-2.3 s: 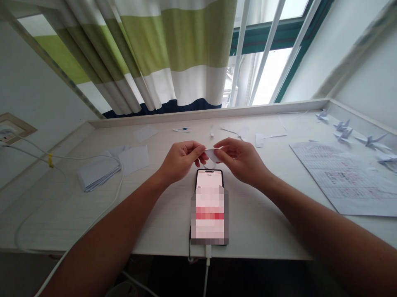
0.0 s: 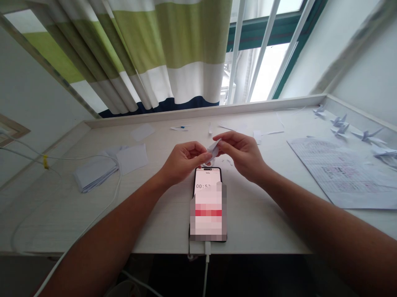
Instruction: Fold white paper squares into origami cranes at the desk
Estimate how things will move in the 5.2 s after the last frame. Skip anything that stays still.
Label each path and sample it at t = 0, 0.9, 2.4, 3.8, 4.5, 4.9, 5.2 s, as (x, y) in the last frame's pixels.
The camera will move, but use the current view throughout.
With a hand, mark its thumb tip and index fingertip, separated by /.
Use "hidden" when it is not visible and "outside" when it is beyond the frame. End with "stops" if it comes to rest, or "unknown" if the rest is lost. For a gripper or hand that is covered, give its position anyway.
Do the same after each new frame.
left hand: (214, 156)/(208, 157) (217, 158)/(212, 159) (217, 158)/(215, 164) (214, 161)/(210, 161) (213, 149)/(216, 153) (213, 150)/(213, 152) (216, 152)/(212, 153)
right hand: (216, 143)/(213, 140) (212, 147)/(212, 142) (217, 139)/(218, 137) (216, 140)/(216, 138) (213, 141)/(208, 146) (213, 142)/(212, 145) (211, 143)/(210, 148)

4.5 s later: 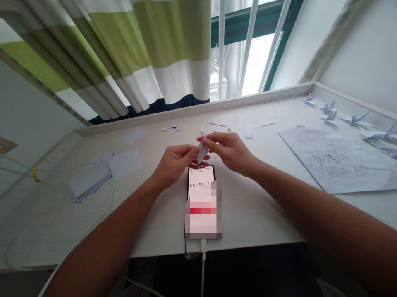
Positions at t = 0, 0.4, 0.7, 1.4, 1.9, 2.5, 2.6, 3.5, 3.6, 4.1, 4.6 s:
small folded white origami paper: (203, 151) (204, 151) (203, 152) (195, 143) (196, 143) (200, 146) (204, 151) (203, 153) (203, 152) (206, 147) (206, 146)
left hand: (202, 147)/(207, 151) (202, 148)/(204, 150) (205, 150)/(202, 151) (195, 142)/(192, 151) (195, 141)/(193, 152) (202, 150)/(197, 155) (203, 153)/(198, 158) (201, 149)/(199, 154) (202, 147)/(200, 152) (204, 150)/(205, 158) (207, 153)/(204, 158)
right hand: (201, 139)/(197, 144) (200, 140)/(201, 143) (198, 142)/(199, 146) (190, 154)/(193, 162) (190, 152)/(196, 161) (196, 145)/(197, 149) (197, 145)/(199, 150) (196, 144)/(199, 147) (198, 141)/(201, 144) (202, 135)/(205, 140) (204, 134)/(204, 141)

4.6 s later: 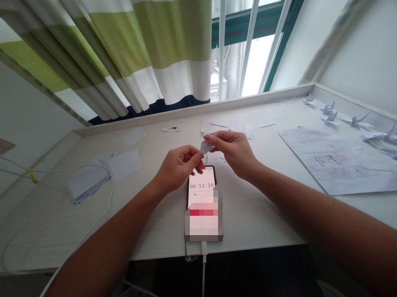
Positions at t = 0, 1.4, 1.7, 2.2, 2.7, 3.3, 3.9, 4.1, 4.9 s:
small folded white origami paper: (206, 147) (207, 146) (205, 147) (202, 150) (194, 141) (194, 145) (193, 150) (195, 153) (198, 152)
left hand: (207, 154)/(204, 159) (194, 152)/(198, 157) (204, 154)/(200, 159) (204, 152)/(202, 153) (194, 141)/(192, 136) (199, 147)/(190, 134) (195, 143)/(188, 141) (198, 146)/(194, 145) (200, 154)/(195, 138)
right hand: (204, 135)/(204, 142) (206, 134)/(206, 140) (203, 137)/(205, 143) (200, 144)/(201, 147) (199, 147)/(200, 144) (196, 151)/(194, 143) (198, 156)/(192, 155) (195, 157)/(199, 157) (198, 152)/(195, 148)

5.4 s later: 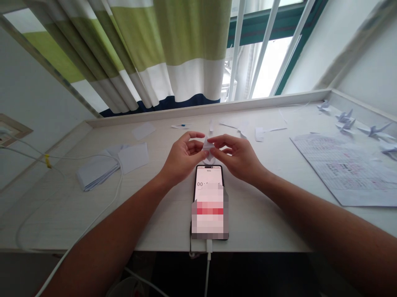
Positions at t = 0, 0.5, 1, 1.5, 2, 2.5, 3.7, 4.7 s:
right hand: (209, 149)/(206, 142) (209, 150)/(205, 152) (209, 149)/(208, 150) (206, 151)/(212, 148) (206, 149)/(208, 150) (205, 149)/(209, 154) (207, 152)/(211, 146) (209, 149)/(213, 146)

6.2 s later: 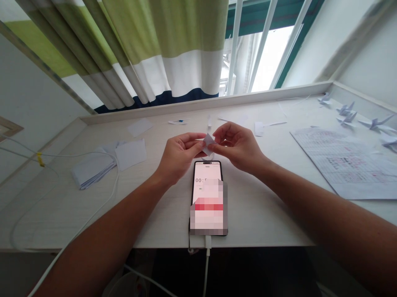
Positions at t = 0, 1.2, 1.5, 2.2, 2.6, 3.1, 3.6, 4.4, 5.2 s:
left hand: (210, 140)/(208, 135) (209, 141)/(208, 137) (204, 138)/(204, 136) (206, 140)/(207, 139) (205, 141)/(208, 137) (208, 147)/(209, 139) (211, 140)/(208, 139) (215, 148)/(208, 143) (215, 140)/(213, 145)
right hand: (205, 147)/(215, 139) (211, 142)/(208, 141) (209, 150)/(204, 144) (209, 152)/(206, 155) (208, 148)/(208, 148) (212, 137)/(213, 140) (206, 148)/(207, 135) (207, 144)/(208, 137) (210, 140)/(211, 142)

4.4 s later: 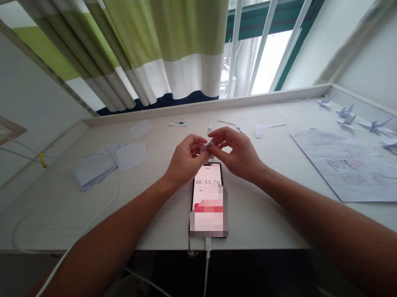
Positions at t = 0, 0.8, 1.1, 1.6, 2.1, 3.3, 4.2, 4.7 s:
small folded white origami paper: (208, 147) (209, 152) (211, 153) (209, 152) (209, 151) (210, 153) stops
left hand: (215, 150)/(208, 145) (214, 142)/(213, 147) (216, 145)/(211, 149) (216, 146)/(210, 148) (215, 145)/(211, 142) (214, 146)/(211, 143) (212, 143)/(210, 144) (209, 143)/(211, 146)

